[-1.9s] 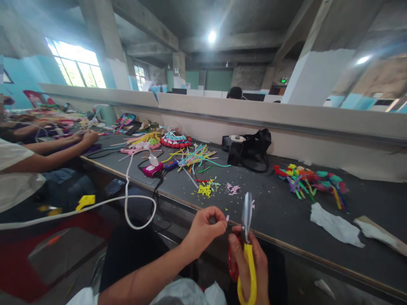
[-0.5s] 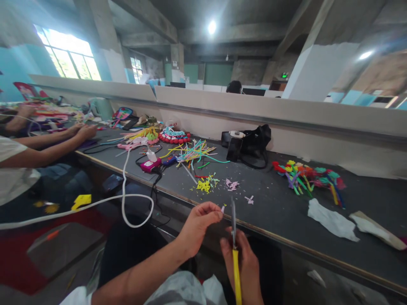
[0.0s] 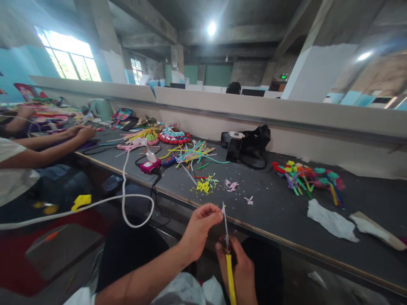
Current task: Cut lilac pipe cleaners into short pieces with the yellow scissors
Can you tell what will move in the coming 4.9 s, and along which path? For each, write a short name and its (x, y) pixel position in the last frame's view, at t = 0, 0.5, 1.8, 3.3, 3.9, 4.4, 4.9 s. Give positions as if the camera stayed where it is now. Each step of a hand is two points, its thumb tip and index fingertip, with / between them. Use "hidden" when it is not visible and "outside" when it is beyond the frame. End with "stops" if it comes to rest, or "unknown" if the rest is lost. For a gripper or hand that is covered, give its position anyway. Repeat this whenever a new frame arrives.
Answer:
yellow and red handled scissors: (228, 252) (229, 253) (236, 244) (250, 239) (255, 225) (248, 222) (233, 251)
short lilac pipe cleaner piece: (223, 210) (223, 212) (209, 194) (225, 218) hidden hidden (220, 208)
left hand: (224, 216)/(221, 218) (226, 217)/(223, 220) (208, 199)/(206, 202) (224, 220)/(222, 224) (227, 221)/(226, 226) (229, 226)/(226, 227) (221, 214)/(219, 215)
right hand: (218, 245)/(219, 243) (220, 245)/(219, 242) (223, 242)/(223, 235) (235, 232)/(239, 224) (238, 220)/(244, 211) (231, 217)/(237, 209) (221, 246)/(221, 240)

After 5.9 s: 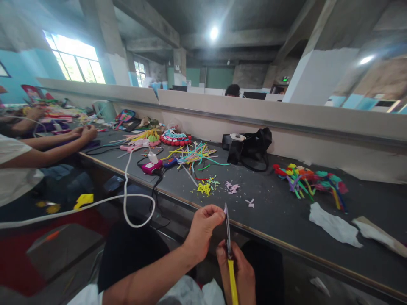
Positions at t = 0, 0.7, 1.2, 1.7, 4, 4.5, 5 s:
yellow and red handled scissors: (230, 257) (230, 257) (231, 258) (232, 259) hidden hidden (247, 264)
short lilac pipe cleaner piece: (247, 202) (247, 202) (247, 202) (247, 202) (247, 202) (235, 209) (223, 216)
left hand: (227, 217)/(223, 219) (227, 216)/(224, 219) (229, 217)/(225, 220) (229, 218)/(225, 221) (234, 191)/(235, 190) (246, 202)/(246, 203) (221, 219)/(222, 223)

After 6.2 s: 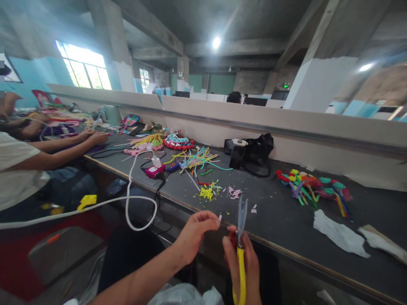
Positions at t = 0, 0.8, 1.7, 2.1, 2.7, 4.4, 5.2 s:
yellow and red handled scissors: (240, 246) (227, 259) (230, 260) (230, 259) (232, 262) (246, 248) (233, 262)
right hand: (226, 239)/(229, 232) (218, 249)/(217, 249) (219, 250)/(218, 248) (219, 251)/(218, 249) (221, 252)/(219, 251) (234, 238)/(235, 233) (223, 251)/(219, 253)

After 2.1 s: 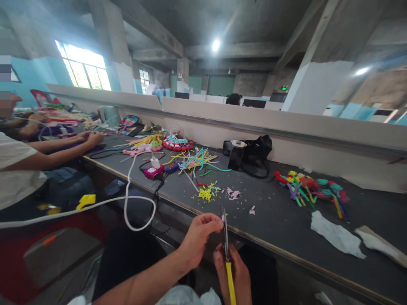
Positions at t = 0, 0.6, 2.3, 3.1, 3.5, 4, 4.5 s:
yellow and red handled scissors: (228, 260) (230, 263) (244, 249) (231, 262) (231, 264) (231, 264) (234, 262)
right hand: (217, 251)/(216, 250) (219, 253)/(217, 251) (232, 239)/(233, 234) (221, 252)/(218, 254) (221, 254)/(217, 258) (220, 255)/(218, 259) (224, 253)/(222, 257)

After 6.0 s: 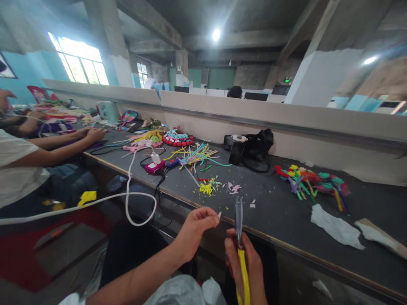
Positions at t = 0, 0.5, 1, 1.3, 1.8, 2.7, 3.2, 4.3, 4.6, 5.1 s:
yellow and red handled scissors: (240, 247) (229, 259) (230, 257) (231, 257) (246, 248) (250, 236) (248, 235) (231, 259) stops
short lilac pipe cleaner piece: (219, 214) (225, 213) (226, 213) (225, 213) (229, 225) hidden hidden (226, 214) (226, 215) (227, 218)
left hand: (220, 222)/(217, 224) (226, 218)/(221, 222) (228, 218)/(223, 222) (226, 218)/(223, 223) (225, 229)/(224, 233) (228, 233)/(228, 237) (226, 236)/(226, 239) (226, 219)/(224, 224) (227, 220)/(225, 224) (228, 222)/(226, 227)
right hand: (229, 239)/(229, 234) (220, 250)/(218, 249) (222, 248)/(220, 251) (221, 249)/(219, 248) (233, 237)/(236, 230) (234, 227)/(240, 220) (234, 228)/(236, 219) (222, 251)/(222, 249) stops

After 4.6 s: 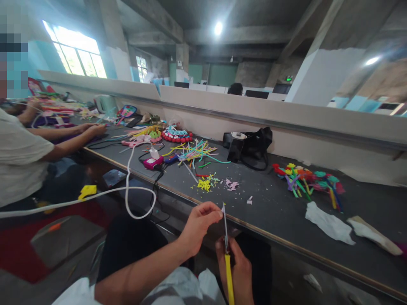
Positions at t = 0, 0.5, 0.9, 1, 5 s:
yellow and red handled scissors: (227, 252) (229, 252) (229, 254) (229, 254) (239, 229)
short lilac pipe cleaner piece: (223, 210) (224, 212) (225, 213) (225, 213) (218, 227)
left hand: (224, 215)/(221, 219) (225, 217)/(222, 221) (225, 218)/(223, 222) (225, 218)/(222, 222) (217, 232)/(215, 232)
right hand: (219, 244)/(218, 244) (220, 243)/(218, 243) (221, 243)/(218, 244) (221, 243)/(218, 243) (223, 223)/(229, 213)

